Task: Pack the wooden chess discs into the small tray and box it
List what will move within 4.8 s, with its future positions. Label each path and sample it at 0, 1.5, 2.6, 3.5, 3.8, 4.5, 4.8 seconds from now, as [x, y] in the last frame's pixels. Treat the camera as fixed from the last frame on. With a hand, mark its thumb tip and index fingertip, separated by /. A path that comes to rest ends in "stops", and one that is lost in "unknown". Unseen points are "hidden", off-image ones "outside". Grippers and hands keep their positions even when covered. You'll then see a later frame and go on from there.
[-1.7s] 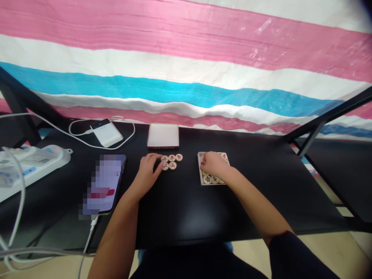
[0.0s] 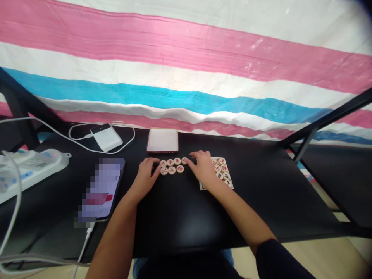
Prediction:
wooden chess disc with red character: hidden hidden hidden [211, 164] [194, 160] [162, 181] [164, 179]
left hand: [161, 167]/[160, 163] [166, 174]/[164, 160] [168, 174]/[166, 161] [163, 166]/[161, 160] [163, 165]/[161, 160] [160, 163]/[160, 160] [162, 167]/[161, 160]
right hand: [189, 158]/[191, 157] [186, 173]/[178, 160] [187, 172]/[182, 158] [214, 163]/[213, 164] [195, 159]/[194, 160] [163, 184]/[160, 184] [193, 168]/[189, 166]

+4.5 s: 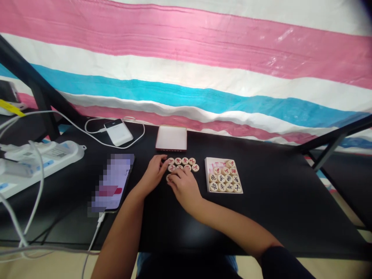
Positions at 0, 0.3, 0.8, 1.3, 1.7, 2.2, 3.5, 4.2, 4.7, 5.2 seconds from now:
wooden chess disc with red character: hidden hidden [234, 165] [180, 178] stops
wooden chess disc with red character: hidden hidden hidden hidden [222, 168] [217, 167] [187, 176] stops
left hand: [168, 161]/[168, 157] [170, 165]/[169, 158] [171, 166]/[169, 159] [171, 168]/[170, 160] [173, 175]/[169, 160] [169, 166]/[169, 160] [173, 182]/[172, 159] [171, 165]/[170, 157] stops
right hand: [170, 182]/[167, 181] [202, 168]/[197, 166] [231, 164]/[234, 164] [180, 182]/[180, 178] [215, 169]/[215, 167] [216, 169]/[218, 172] [189, 180]/[181, 164] [190, 180]/[186, 163] [233, 164]/[232, 162] [229, 163]/[231, 164]

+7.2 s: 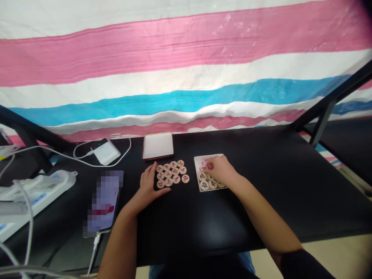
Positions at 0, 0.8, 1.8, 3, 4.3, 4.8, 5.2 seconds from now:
wooden chess disc with red character: [209, 165] [203, 165] [146, 172] [156, 180] [160, 194] stops
wooden chess disc with red character: hidden hidden [216, 162] [221, 149] [173, 191] [172, 190] [169, 191]
left hand: [168, 187]/[156, 162] [166, 186]/[156, 162] [150, 175]/[148, 163] [161, 183]/[156, 176] [161, 196]/[158, 189] [163, 193]/[157, 187] [156, 183]/[152, 181]
right hand: [204, 170]/[206, 169] [204, 167]/[202, 168] [212, 164]/[214, 161] [221, 149]/[221, 144] [179, 208]/[168, 198] [181, 207]/[167, 195] [185, 190]/[173, 182]

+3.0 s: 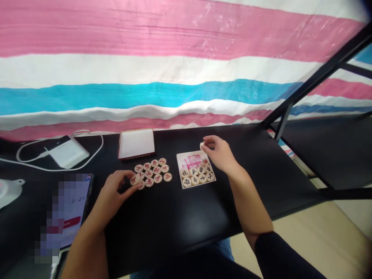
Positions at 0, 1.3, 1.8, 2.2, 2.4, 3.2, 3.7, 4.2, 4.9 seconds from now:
wooden chess disc with red character: [135, 181] [140, 196] stops
wooden chess disc with red character: [203, 146] [154, 191] [153, 190] [149, 191] stops
wooden chess disc with red character: hidden hidden hidden hidden hidden [180, 168] [162, 188] [158, 189] [158, 187]
left hand: [140, 184]/[135, 177] [141, 198]/[137, 191] [142, 195]/[136, 189] [135, 185]/[130, 182] [127, 177]/[124, 178] [128, 177]/[127, 179] [126, 177]/[126, 177] [143, 195]/[134, 177] [134, 180]/[131, 174]
right hand: [203, 146]/[203, 140] [161, 208]/[148, 199] [162, 207]/[147, 196] [167, 188]/[154, 182] [195, 156]/[194, 155] [179, 171]/[176, 166] [165, 195]/[157, 200] [167, 191]/[156, 189] [206, 163]/[201, 160]

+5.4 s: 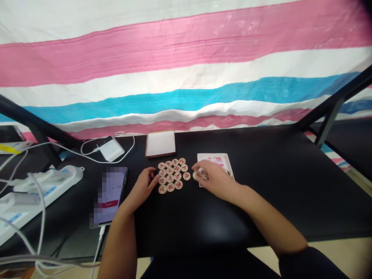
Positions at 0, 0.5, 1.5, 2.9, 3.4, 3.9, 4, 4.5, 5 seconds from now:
wooden chess disc with red character: [196, 175] [190, 185] [186, 182] stops
right hand: [199, 176]/[193, 170] [195, 185]/[187, 184] [193, 195]/[188, 182] [229, 148]/[218, 155] [226, 150]/[217, 155] unknown

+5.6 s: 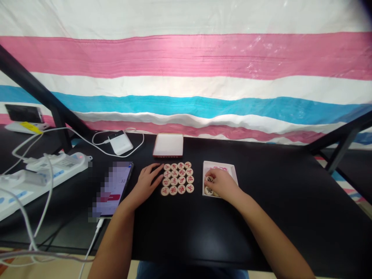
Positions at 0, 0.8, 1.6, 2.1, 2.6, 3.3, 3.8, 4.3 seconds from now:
wooden chess disc with black character: [210, 179] [210, 177] [203, 175] [186, 197] [167, 179] [164, 204] stops
wooden chess disc with black character: hidden hidden hidden hidden [211, 175] [176, 208] [173, 202] [173, 200]
left hand: [162, 176]/[164, 166] [162, 176]/[164, 166] [169, 179]/[171, 168] [189, 204]/[192, 195] [171, 183]/[167, 177] [162, 210]/[163, 201] [162, 208]/[168, 201] [160, 204]/[162, 195]
right hand: [207, 182]/[206, 179] [208, 178]/[206, 176] [202, 180]/[208, 171] [186, 197]/[195, 194] [209, 177]/[208, 174] [179, 211]/[176, 207] [180, 211]/[172, 204] [203, 182]/[201, 177]

